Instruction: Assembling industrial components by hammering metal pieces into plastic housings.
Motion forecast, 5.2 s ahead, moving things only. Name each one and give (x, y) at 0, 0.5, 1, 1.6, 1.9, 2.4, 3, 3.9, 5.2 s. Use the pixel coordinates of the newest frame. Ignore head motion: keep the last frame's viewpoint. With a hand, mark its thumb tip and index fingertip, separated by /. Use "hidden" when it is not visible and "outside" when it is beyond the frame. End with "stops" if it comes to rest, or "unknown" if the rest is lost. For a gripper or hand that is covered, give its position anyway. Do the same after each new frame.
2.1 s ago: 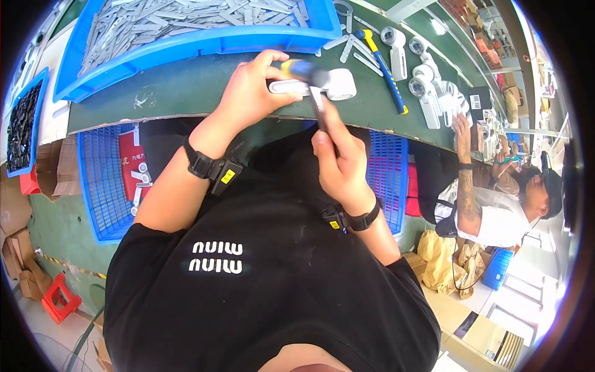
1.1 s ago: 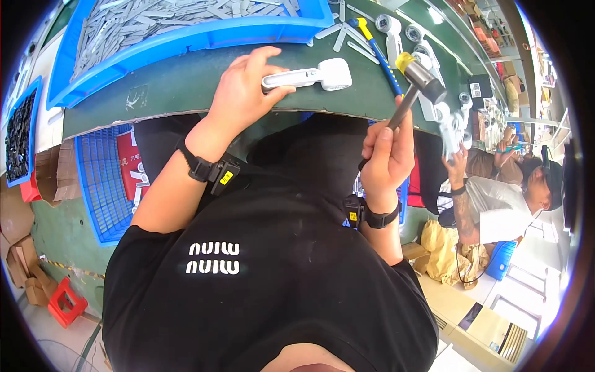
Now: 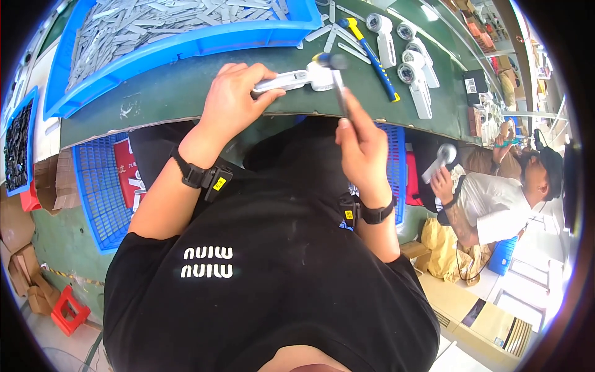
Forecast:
small mallet with yellow and black head: (338, 86) (365, 76) (361, 79) (328, 57) (318, 52) (314, 57) (318, 72) (336, 75) (301, 48)
white handheld fan housing: (297, 79) (313, 76) (288, 59) (260, 75) (265, 69) (254, 85) (256, 83) (256, 86) (252, 83)
left hand: (282, 92)/(272, 80) (303, 93)/(314, 53) (288, 77)/(280, 38) (253, 87)/(267, 76) (284, 99)/(281, 87) (283, 94)/(284, 83) (286, 93)/(280, 87) (248, 6)/(251, 2) (265, 90)/(266, 55)
right hand: (344, 122)/(347, 92) (374, 99)/(376, 88) (355, 104)/(355, 96) (301, 86)/(304, 72) (301, 87)/(300, 78) (298, 86)/(297, 81) (301, 90)/(300, 83) (315, 88)/(309, 80) (288, 78)/(286, 77)

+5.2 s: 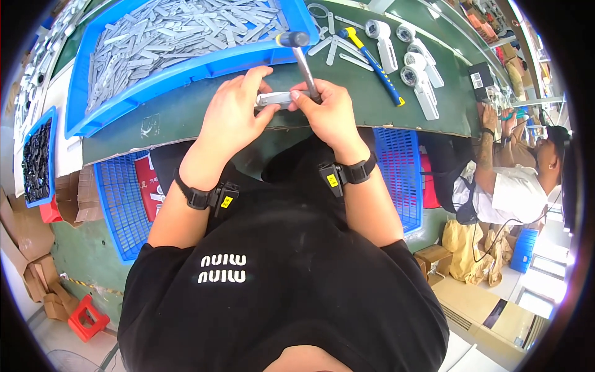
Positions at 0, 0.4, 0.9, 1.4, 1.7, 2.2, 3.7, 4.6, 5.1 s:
small mallet with yellow and black head: (302, 63) (302, 63) (306, 67) (303, 73) (362, 100) (340, 104) (372, 97) (322, 101) (331, 94)
white handheld fan housing: (260, 100) (263, 100) (263, 101) (265, 101) (266, 101) (267, 100) (299, 95) stops
flat gray cover strip: (275, 98) (279, 97) (283, 96) (296, 96) (296, 97) (295, 97) (285, 97) stops
left hand: (273, 106)/(270, 73) (274, 105)/(269, 85) (276, 106)/(271, 101) (285, 105)/(283, 99) (285, 103)/(282, 101) (285, 104)/(282, 104) (283, 109)/(282, 97) stops
right hand: (293, 93)/(292, 92) (295, 94)/(296, 91) (294, 96)/(300, 94) (314, 99)/(315, 82) (362, 136)/(352, 110) (350, 142)/(343, 112) (356, 135)/(364, 102) (337, 132)/(333, 102) (339, 136)/(336, 105)

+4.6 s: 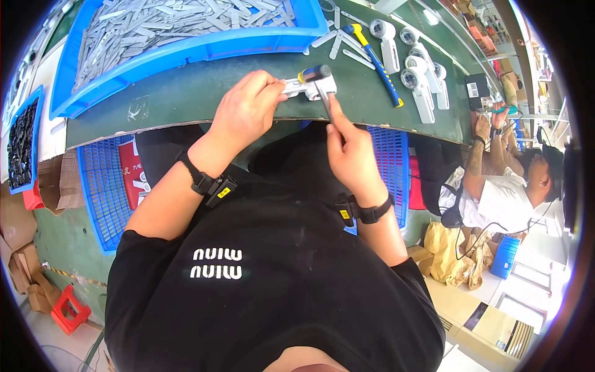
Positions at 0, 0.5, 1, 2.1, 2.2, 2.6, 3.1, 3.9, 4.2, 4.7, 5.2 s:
small mallet with yellow and black head: (323, 95) (333, 89) (325, 97) (348, 89) (357, 75) (341, 55) (361, 67) (366, 77) (372, 75) (354, 66) (352, 67)
white handheld fan housing: (296, 87) (296, 89) (292, 90) (296, 87) (295, 86) (298, 86) (304, 87) (320, 94) (323, 97) (303, 85) (305, 87)
flat gray cover strip: (286, 87) (282, 88) (271, 90) (278, 88) (282, 85) hidden hidden hidden hidden (295, 82) (295, 83)
left hand: (279, 97)/(282, 86) (282, 96)/(279, 85) (279, 99)/(274, 74) (283, 98)/(277, 81) (286, 95)/(281, 78) (284, 92)/(282, 83) (287, 89)/(287, 79) (298, 97)/(298, 93) (305, 96)/(306, 83) (289, 94)/(283, 86) (292, 92)/(289, 87)
right hand: (335, 128)/(334, 96) (337, 132)/(337, 101) (328, 136)/(325, 99) (348, 118)/(355, 92) (346, 103)/(353, 84) (316, 91)/(328, 71) (313, 100)/(340, 80) (334, 105)/(347, 80) (333, 106)/(347, 85) (313, 104)/(336, 83) (311, 106)/(332, 87)

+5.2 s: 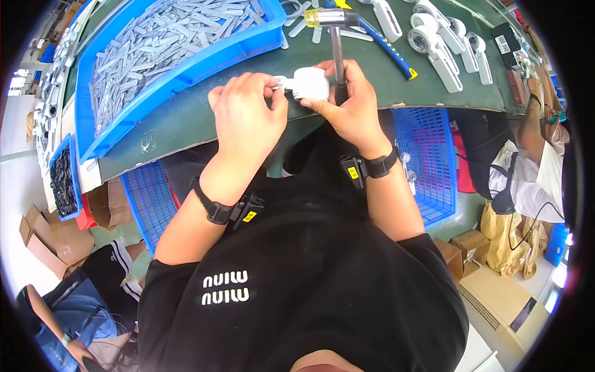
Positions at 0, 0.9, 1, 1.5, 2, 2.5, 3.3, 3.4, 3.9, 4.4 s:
small mallet with yellow and black head: (337, 46) (338, 47) (337, 49) (340, 59) (340, 71) (305, 90) (309, 98) (344, 85) (331, 87) (312, 91)
flat gray cover strip: (278, 83) (268, 86) (267, 87) (267, 96) hidden hidden hidden hidden hidden hidden
left hand: (278, 93)/(272, 89) (278, 98)/(272, 92) (272, 92)/(261, 83) (257, 106)/(266, 81) (261, 107)/(264, 73) (259, 105)/(259, 75) (267, 110)/(260, 76) (269, 109)/(263, 75) (272, 117)/(261, 76) (272, 116)/(260, 75)
right hand: (303, 102)/(322, 75) (305, 100)/(326, 77) (306, 102)/(323, 76) (316, 104)/(325, 83) (346, 105)/(342, 76) (317, 124)/(307, 90) (325, 130)/(318, 100) (338, 127)/(340, 96) (328, 131)/(329, 97) (319, 133)/(316, 102)

